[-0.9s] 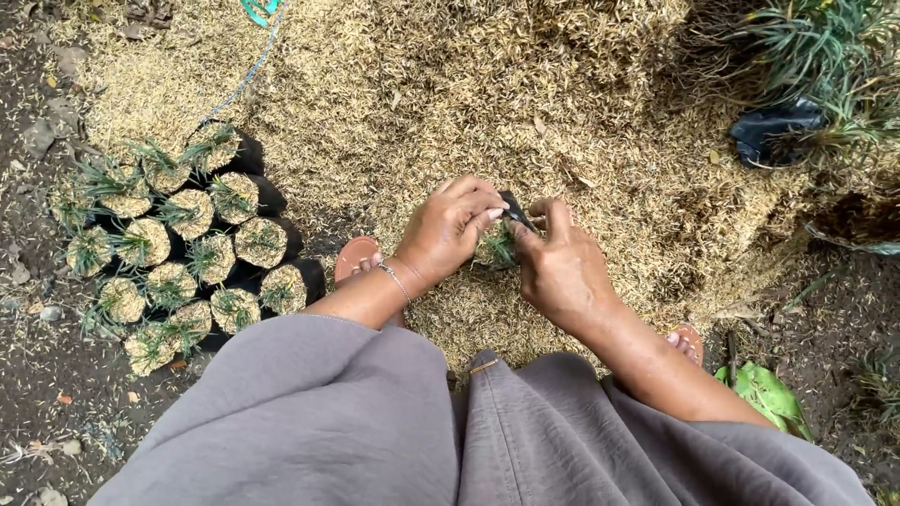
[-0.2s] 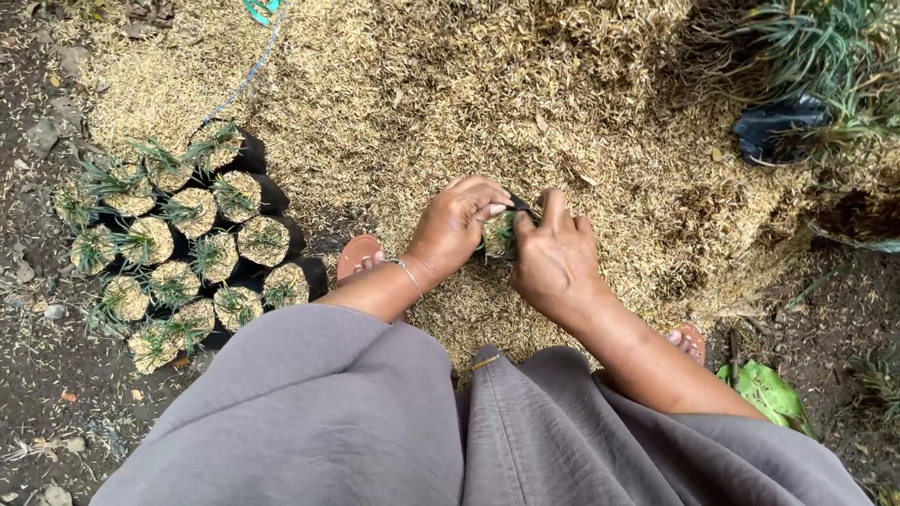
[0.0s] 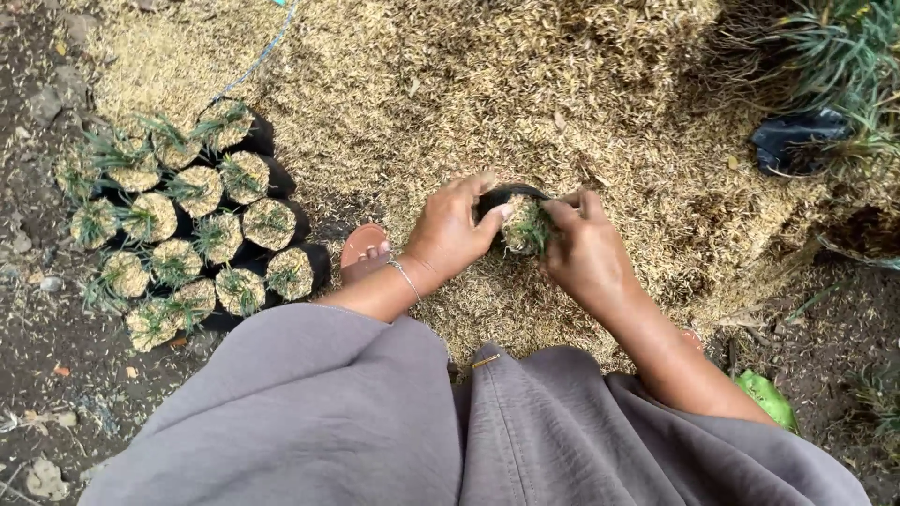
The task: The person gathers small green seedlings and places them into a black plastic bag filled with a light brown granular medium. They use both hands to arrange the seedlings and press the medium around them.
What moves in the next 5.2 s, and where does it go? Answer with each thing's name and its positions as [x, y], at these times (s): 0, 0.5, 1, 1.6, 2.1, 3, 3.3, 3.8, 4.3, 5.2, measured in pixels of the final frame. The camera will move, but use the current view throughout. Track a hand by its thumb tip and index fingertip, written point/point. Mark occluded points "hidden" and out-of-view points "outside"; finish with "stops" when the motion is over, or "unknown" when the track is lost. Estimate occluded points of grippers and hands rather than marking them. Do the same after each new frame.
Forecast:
left hand: [500, 214]/[492, 182] [485, 199]/[495, 193] [509, 208]/[495, 201] [534, 213]/[504, 196] [522, 209]/[504, 195] [533, 228]/[504, 193] [531, 233]/[505, 193] [518, 235]/[504, 191] [506, 219]/[518, 187] [474, 205]/[505, 164]
right hand: [558, 241]/[543, 214] [534, 251]/[544, 194] [575, 261]/[559, 233] [541, 260]/[542, 227] [548, 245]/[550, 215] [573, 224]/[574, 185] [543, 231]/[531, 189] [542, 234]/[531, 231] [542, 210]/[530, 209] [548, 199]/[538, 189]

